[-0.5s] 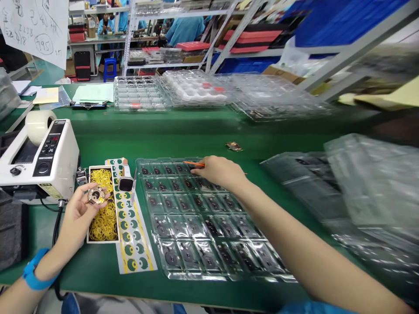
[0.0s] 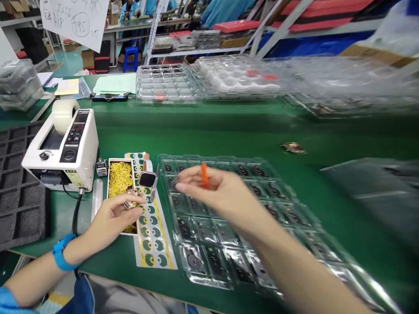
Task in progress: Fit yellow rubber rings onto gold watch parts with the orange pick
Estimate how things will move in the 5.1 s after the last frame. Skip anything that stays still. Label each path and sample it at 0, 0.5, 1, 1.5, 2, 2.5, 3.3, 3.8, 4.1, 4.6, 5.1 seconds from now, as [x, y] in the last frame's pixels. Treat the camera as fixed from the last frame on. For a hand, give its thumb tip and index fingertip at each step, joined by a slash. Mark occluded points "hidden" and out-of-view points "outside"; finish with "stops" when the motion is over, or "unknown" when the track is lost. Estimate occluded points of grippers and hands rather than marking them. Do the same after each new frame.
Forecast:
orange pick: [205, 176] [181, 242] [186, 198] [179, 203] [175, 204] [162, 204] [159, 206] [174, 224] [171, 226] [173, 227] [169, 222]
gold watch case: [133, 200] [136, 203] [143, 204] [147, 208] [146, 208] [144, 206] [137, 207] [141, 210] [141, 211] [140, 214] [139, 209]
small dark watch component: [175, 183] [145, 213] [152, 206] [148, 209] [145, 208] [143, 205] [143, 208] [143, 211] [142, 211] hidden hidden
left hand: [146, 209]/[149, 204] [148, 212]/[142, 220] [146, 214]/[152, 188] [145, 218]/[158, 194] [147, 219]/[155, 197] [150, 210]/[150, 197] [144, 211]/[145, 212] [153, 208]/[139, 206] [151, 214]/[149, 201] [144, 214]/[149, 203] [148, 205]/[137, 204]
right hand: [178, 182]/[178, 180] [163, 212]/[148, 216] [156, 203]/[163, 214] [154, 206]/[155, 215] [153, 203]/[155, 215] [152, 202]/[150, 212] [152, 203]/[153, 212] [152, 211]/[143, 204] [153, 211]/[145, 207] [153, 214]/[146, 210] [153, 206]/[154, 204]

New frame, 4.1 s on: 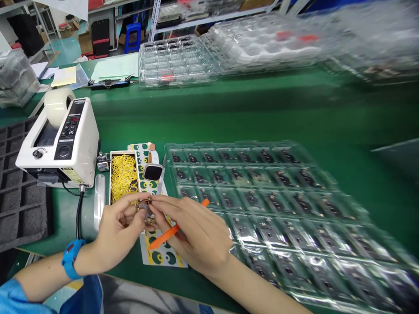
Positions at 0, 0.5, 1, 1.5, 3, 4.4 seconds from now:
orange pick: [178, 227] [180, 228] [176, 223] [178, 221] hidden [184, 214]
gold watch case: [143, 210] [143, 213] [142, 208] [139, 218] hidden [158, 222]
left hand: [155, 213]/[153, 198] [148, 213]/[153, 200] [152, 203]/[139, 201] [152, 222]/[142, 218] [48, 178]/[50, 187] [154, 218]/[139, 231]
right hand: [158, 210]/[148, 207] [157, 213]/[149, 209] [157, 205]/[159, 202] [148, 212]/[165, 234] unknown

